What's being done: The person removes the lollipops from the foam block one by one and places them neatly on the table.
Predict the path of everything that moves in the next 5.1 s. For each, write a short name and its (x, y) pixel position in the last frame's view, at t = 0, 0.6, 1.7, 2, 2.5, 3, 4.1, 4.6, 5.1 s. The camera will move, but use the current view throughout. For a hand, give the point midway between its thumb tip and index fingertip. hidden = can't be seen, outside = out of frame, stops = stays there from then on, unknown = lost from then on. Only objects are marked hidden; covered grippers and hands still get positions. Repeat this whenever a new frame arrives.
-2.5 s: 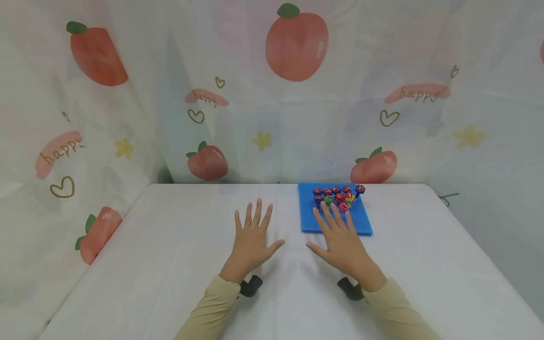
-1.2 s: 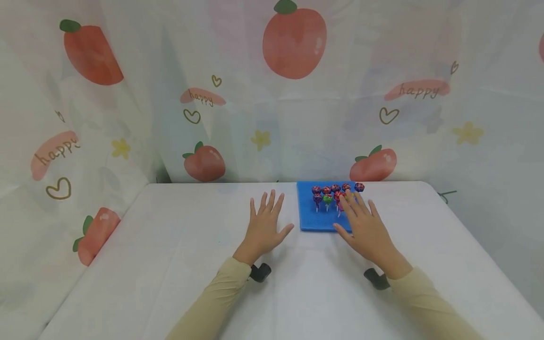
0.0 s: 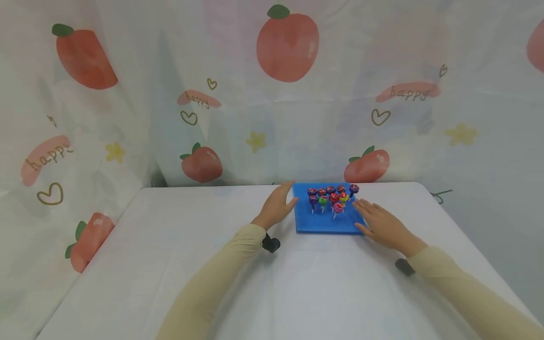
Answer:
blue and red wrapped lollipop: (311, 192) (311, 192) (311, 192) (313, 191) (311, 188) (303, 184) (267, 184) (253, 190) (239, 196)
left hand: (306, 190) (309, 191) (321, 189) (323, 190) (319, 186) (312, 181) (276, 181) (263, 186) (249, 192)

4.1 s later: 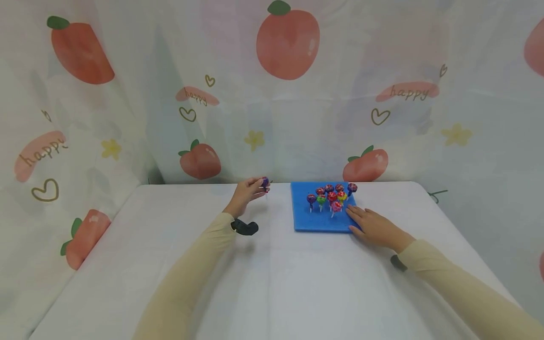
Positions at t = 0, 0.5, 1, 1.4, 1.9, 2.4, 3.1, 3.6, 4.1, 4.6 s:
blue and red wrapped lollipop: (265, 182) (251, 189) (237, 194) (226, 197) (237, 206) (244, 208) (246, 211) stops
left hand: (275, 180) (261, 185) (248, 191) (238, 195) (249, 206) (256, 210) (257, 212) (251, 208) (246, 196) (260, 190)

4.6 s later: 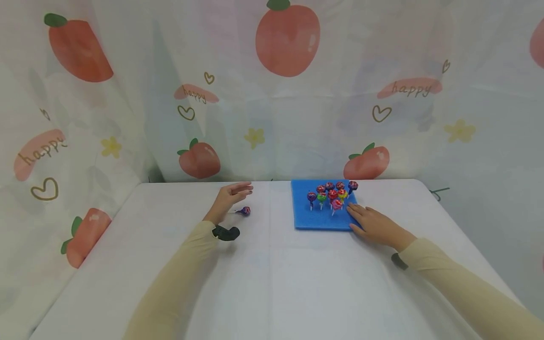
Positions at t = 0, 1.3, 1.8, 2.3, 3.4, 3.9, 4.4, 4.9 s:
left hand: (260, 188) (301, 193) (308, 193) (315, 193) (325, 197) (323, 195) (319, 189) (315, 190)

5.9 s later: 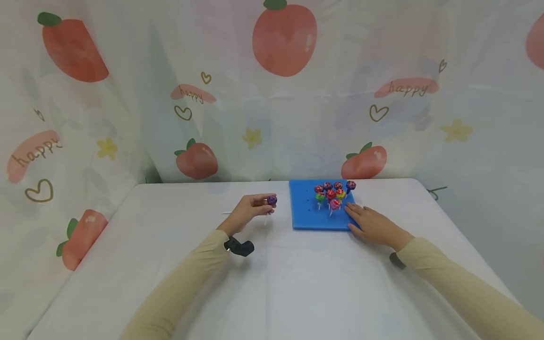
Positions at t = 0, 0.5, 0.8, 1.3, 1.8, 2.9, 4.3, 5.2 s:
purple wrapped lollipop: (271, 200) (254, 207) (247, 210) (243, 216) (241, 220) stops
left hand: (283, 201) (264, 208) (257, 212) (252, 218) (249, 221) (247, 221) (234, 218) (244, 201)

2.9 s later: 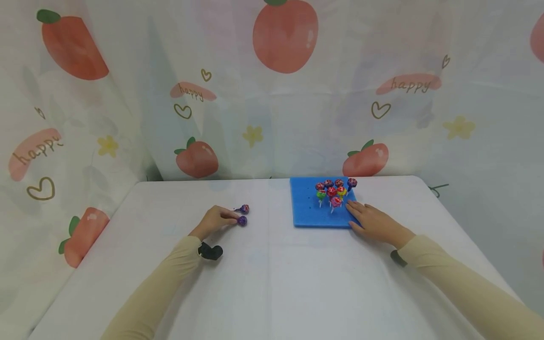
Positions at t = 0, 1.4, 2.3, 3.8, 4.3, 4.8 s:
left hand: (248, 219) (235, 216) (245, 199) (286, 196) (295, 194) (304, 192)

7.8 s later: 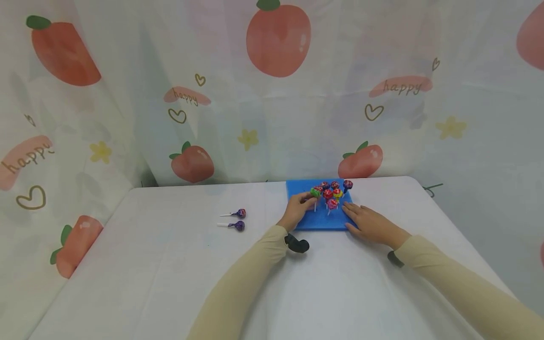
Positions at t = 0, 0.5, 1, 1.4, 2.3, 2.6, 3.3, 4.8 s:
green wrapped lollipop: (315, 193) (314, 193) (307, 192) (294, 200) (258, 219) (249, 223) (238, 235) (238, 237)
left hand: (326, 196) (324, 198) (315, 197) (302, 207) (264, 224) (254, 228) (244, 237) (239, 237)

